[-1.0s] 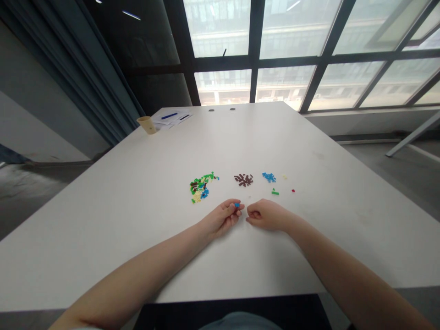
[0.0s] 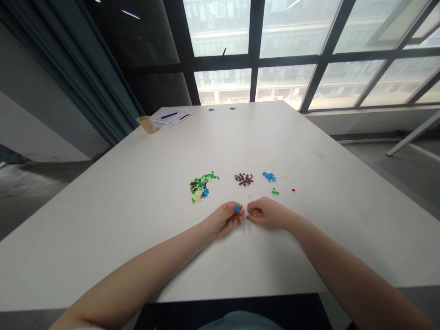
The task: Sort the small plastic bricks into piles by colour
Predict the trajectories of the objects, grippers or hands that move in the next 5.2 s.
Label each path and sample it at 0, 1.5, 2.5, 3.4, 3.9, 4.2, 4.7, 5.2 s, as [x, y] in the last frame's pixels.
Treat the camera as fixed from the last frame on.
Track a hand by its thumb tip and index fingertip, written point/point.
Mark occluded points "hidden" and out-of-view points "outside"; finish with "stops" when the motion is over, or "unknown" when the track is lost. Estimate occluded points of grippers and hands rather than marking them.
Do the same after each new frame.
left hand: [236, 206]/[240, 209] [244, 209]/[249, 215] [205, 190]/[209, 191] [235, 202]/[240, 203] [247, 213]/[243, 208] [245, 214]/[236, 203] [243, 213]/[233, 202] [241, 212]/[233, 201]
right hand: [251, 217]/[256, 220] [269, 178]/[266, 178] [258, 210]/[254, 212] [254, 210]/[253, 212] [254, 211]/[253, 212] [253, 211]/[253, 212] [253, 211]/[253, 212] [247, 211]/[245, 209]

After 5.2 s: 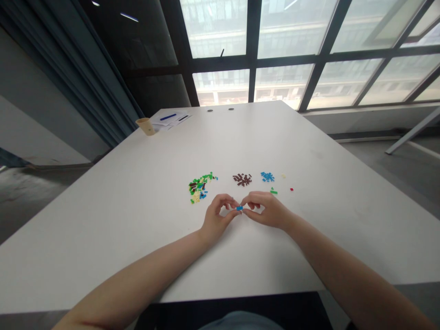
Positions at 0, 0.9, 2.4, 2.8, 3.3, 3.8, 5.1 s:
small blue brick: [239, 208] [270, 172] hidden hidden hidden hidden hidden
small blue brick: hidden hidden hidden [228, 197] [232, 203] [235, 207] hidden
left hand: [240, 212]/[231, 201] [251, 238]/[248, 239] [211, 190]/[212, 192] [230, 194]/[229, 198] [230, 197]/[231, 202] [234, 202]/[235, 207] [244, 209]/[244, 214]
right hand: [245, 211]/[243, 209] [270, 171]/[270, 171] [252, 211]/[261, 216] [251, 211]/[260, 217] [251, 211]/[261, 216] [242, 209]/[238, 203] [268, 174]/[264, 173]

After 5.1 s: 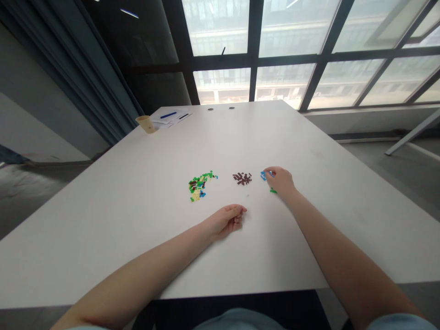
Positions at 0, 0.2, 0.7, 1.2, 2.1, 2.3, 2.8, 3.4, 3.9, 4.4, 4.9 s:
small blue brick: hidden hidden hidden hidden [237, 211] [237, 209] [238, 210] [236, 208] [237, 201] [262, 171] [266, 169]
left hand: [243, 207]/[244, 213] [244, 206]/[244, 213] [200, 193]/[205, 195] [206, 196]/[208, 195] [242, 213]/[240, 211] [242, 213]/[238, 211] [241, 213]/[235, 210] [241, 213]/[233, 208] [237, 203]/[237, 199] [243, 211]/[242, 212] [245, 227]/[249, 232]
right hand: [267, 173]/[264, 173] [266, 182]/[267, 188] [253, 213]/[262, 213] [252, 214]/[261, 215] [251, 215]/[260, 216] [251, 214]/[260, 216] [251, 214]/[257, 215] [241, 209]/[238, 209] [242, 204]/[239, 204] [265, 171]/[262, 171] [270, 168]/[267, 168]

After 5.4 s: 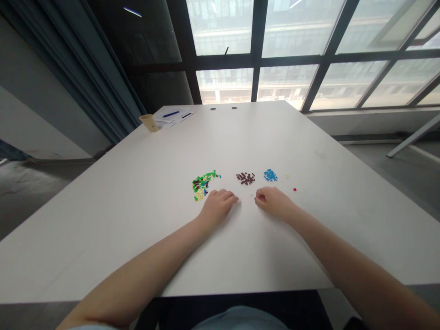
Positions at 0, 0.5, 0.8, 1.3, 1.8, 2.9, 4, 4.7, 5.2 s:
small brown brick: hidden hidden hidden [244, 209] [245, 211] [248, 195] hidden hidden hidden
left hand: [233, 202]/[239, 202] [205, 191]/[209, 194] [210, 187]/[215, 188] [246, 212]/[243, 204] [245, 214]/[239, 199] [245, 212]/[244, 213] [241, 215]/[245, 216] [206, 188]/[207, 189] [236, 199]/[234, 201]
right hand: [259, 197]/[262, 204] [254, 209]/[261, 215] [254, 209]/[261, 215] [254, 210]/[261, 215] [254, 211]/[261, 215] [250, 196]/[246, 195] [245, 185]/[248, 190] [248, 211]/[257, 218] [248, 213]/[257, 219]

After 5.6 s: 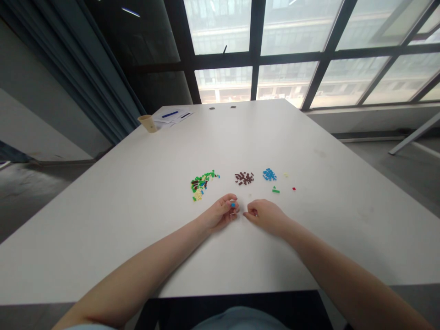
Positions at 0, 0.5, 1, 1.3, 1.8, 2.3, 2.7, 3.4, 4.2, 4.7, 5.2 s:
small blue brick: [233, 205] [238, 208] [255, 174] [263, 167] hidden hidden hidden hidden hidden hidden hidden
pale yellow brick: hidden hidden hidden hidden hidden hidden hidden [209, 185] [240, 202] [238, 200] [251, 189]
left hand: [230, 202]/[235, 200] [237, 208]/[238, 203] [243, 205]/[243, 207] [244, 208]/[242, 208] [243, 207]/[242, 208] [234, 204]/[233, 206] [197, 192]/[199, 192] [210, 186]/[209, 187] [237, 205]/[237, 202] [237, 203]/[236, 199] [241, 208]/[239, 202]
right hand: [246, 214]/[255, 219] [241, 211]/[234, 206] [257, 176]/[255, 175] [266, 168]/[264, 166] [266, 169]/[262, 168] [247, 219]/[253, 225] [246, 219]/[253, 224] [246, 220]/[253, 225] [246, 220]/[253, 224] [245, 212]/[245, 211] [257, 191]/[254, 189]

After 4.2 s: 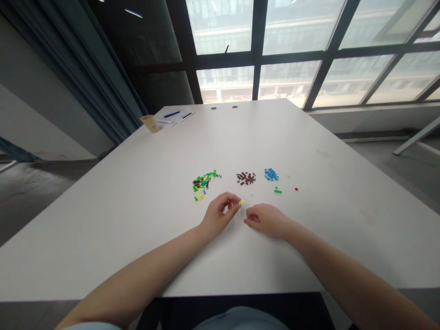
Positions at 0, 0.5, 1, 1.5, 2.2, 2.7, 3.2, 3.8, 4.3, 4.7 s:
pale yellow brick: [243, 203] [240, 201] [254, 190] [292, 176] stops
left hand: [239, 205]/[239, 203] [239, 203]/[238, 200] [243, 209]/[242, 202] [248, 225]/[252, 224] [239, 212]/[242, 213] [196, 200]/[197, 196] [196, 195]/[197, 196] [195, 196]/[198, 195] [197, 193]/[200, 194] [201, 191]/[201, 192]
right hand: [248, 221]/[255, 225] [247, 212]/[247, 212] [259, 192]/[256, 190] [294, 175]/[295, 175] [254, 212]/[264, 217] [253, 215]/[264, 219] stops

